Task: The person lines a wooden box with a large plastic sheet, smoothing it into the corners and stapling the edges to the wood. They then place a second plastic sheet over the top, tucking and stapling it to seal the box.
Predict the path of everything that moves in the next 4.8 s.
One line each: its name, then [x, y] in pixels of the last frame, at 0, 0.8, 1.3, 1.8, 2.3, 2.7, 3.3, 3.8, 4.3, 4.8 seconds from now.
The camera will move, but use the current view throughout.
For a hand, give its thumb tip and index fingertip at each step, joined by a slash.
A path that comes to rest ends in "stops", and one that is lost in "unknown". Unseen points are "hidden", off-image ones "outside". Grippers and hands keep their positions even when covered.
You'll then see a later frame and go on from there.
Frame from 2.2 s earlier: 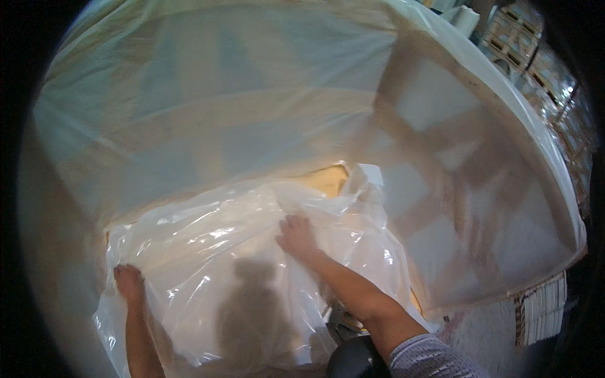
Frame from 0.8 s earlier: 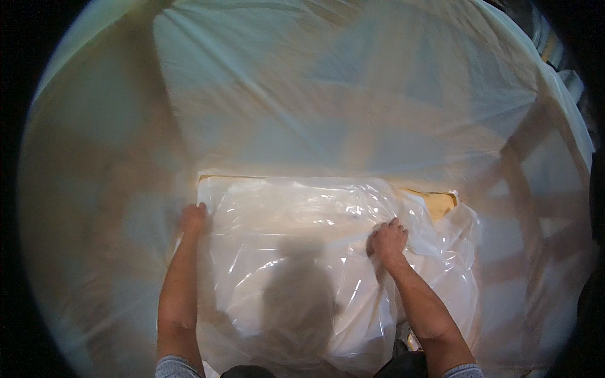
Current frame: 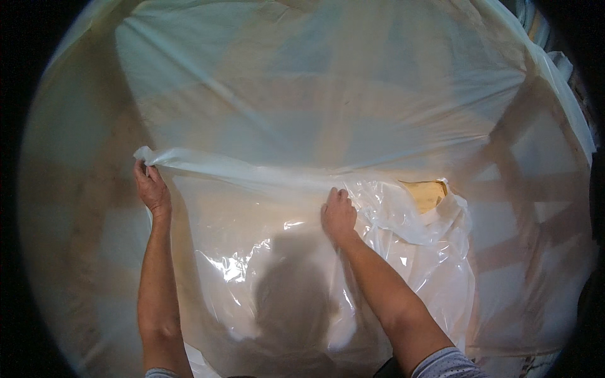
translucent white plastic sheet: [302, 269] [307, 273] [310, 273] [309, 268] [308, 270] [309, 270] [317, 270] stops
metal staple gun with yellow trim: [406, 340] [406, 340] [406, 340] [406, 340] [406, 340] [406, 340] [408, 335] [400, 334] [421, 323] [337, 201]
left hand: [152, 168]/[143, 160] [318, 181]/[316, 168] [310, 182]/[308, 177] [319, 152]/[318, 141] [328, 215]/[321, 194] [320, 213]/[314, 192] [332, 204]/[327, 188] [329, 207]/[323, 188] [322, 205]/[317, 190] [322, 208]/[317, 192]
right hand: [326, 207]/[334, 193] [345, 219]/[344, 212] [348, 225]/[348, 220] [339, 205]/[343, 192] [340, 198]/[343, 185] [358, 240]/[356, 229] [407, 355]/[421, 336] [389, 360]/[404, 336] [413, 328]/[418, 322] [331, 204]/[341, 215]

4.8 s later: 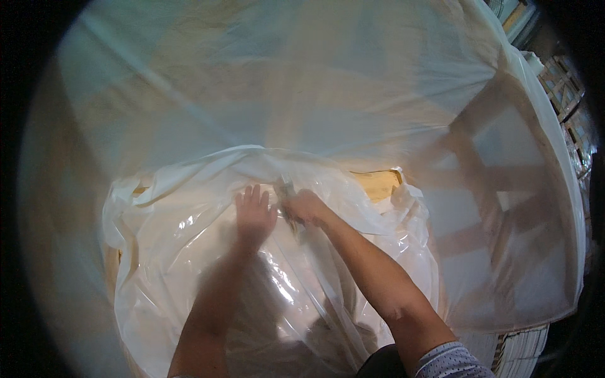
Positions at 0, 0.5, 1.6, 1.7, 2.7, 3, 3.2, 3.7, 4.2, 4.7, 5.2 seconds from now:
translucent white plastic sheet: [274, 269] [274, 269] [274, 269] [274, 269] [303, 258] [298, 261] [290, 262] [281, 266] [286, 265] [285, 264] [297, 263]
metal staple gun with yellow trim: [288, 201] [284, 188] [369, 325] [365, 327] [370, 332] stops
left hand: [273, 209]/[266, 192] [274, 206]/[267, 191] [364, 224]/[364, 207] [365, 226]/[365, 209] [370, 232]/[362, 213] [372, 231]/[368, 214] [372, 232]/[368, 217] [372, 233]/[365, 216] [371, 233]/[366, 215] [366, 213]/[361, 196] [365, 209]/[357, 190]
right hand: [283, 205]/[293, 215] [276, 184]/[289, 194] [367, 337]/[370, 326] [366, 340]/[367, 328] [485, 196]/[496, 188] [451, 224]/[468, 208] [402, 189]/[405, 179] [382, 213]/[385, 207] [387, 203]/[390, 200] [400, 161]/[399, 160] [396, 163]/[405, 149]

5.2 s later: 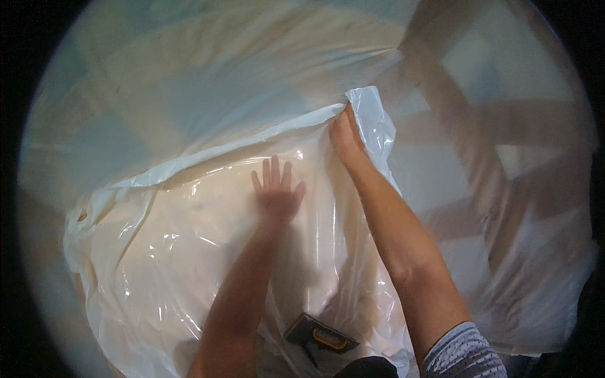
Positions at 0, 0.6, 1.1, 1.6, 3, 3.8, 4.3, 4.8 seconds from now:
translucent white plastic sheet: [241, 255] [245, 253] [243, 248] [241, 249] [234, 272] stops
metal staple gun with yellow trim: [322, 336] [322, 336] [322, 336] [322, 336] [315, 327] [312, 259] [317, 267] [342, 216]
right hand: [333, 118]/[345, 97] [362, 114]/[355, 116] [322, 145]/[324, 141] [334, 112]/[343, 104] [319, 343]/[324, 313] [324, 263]/[320, 252] [323, 257]/[321, 256] [337, 223]/[343, 217]

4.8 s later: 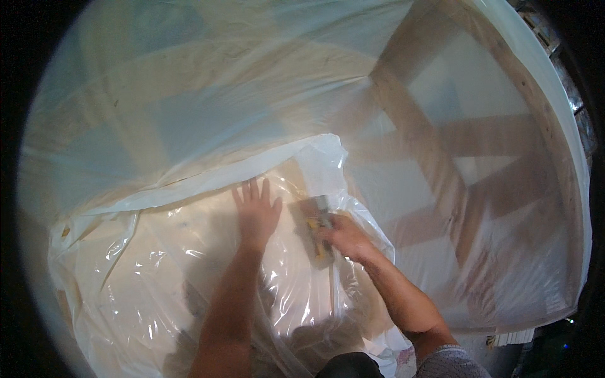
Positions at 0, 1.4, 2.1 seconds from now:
translucent white plastic sheet: [227, 269] [227, 269] [155, 330]
metal staple gun with yellow trim: [320, 227] [325, 173] [223, 286]
left hand: [279, 200]/[265, 179] [213, 274]/[203, 252] [66, 256]/[57, 242]
right hand: [316, 233]/[320, 228] [320, 156]/[332, 164] [218, 289]/[234, 278]

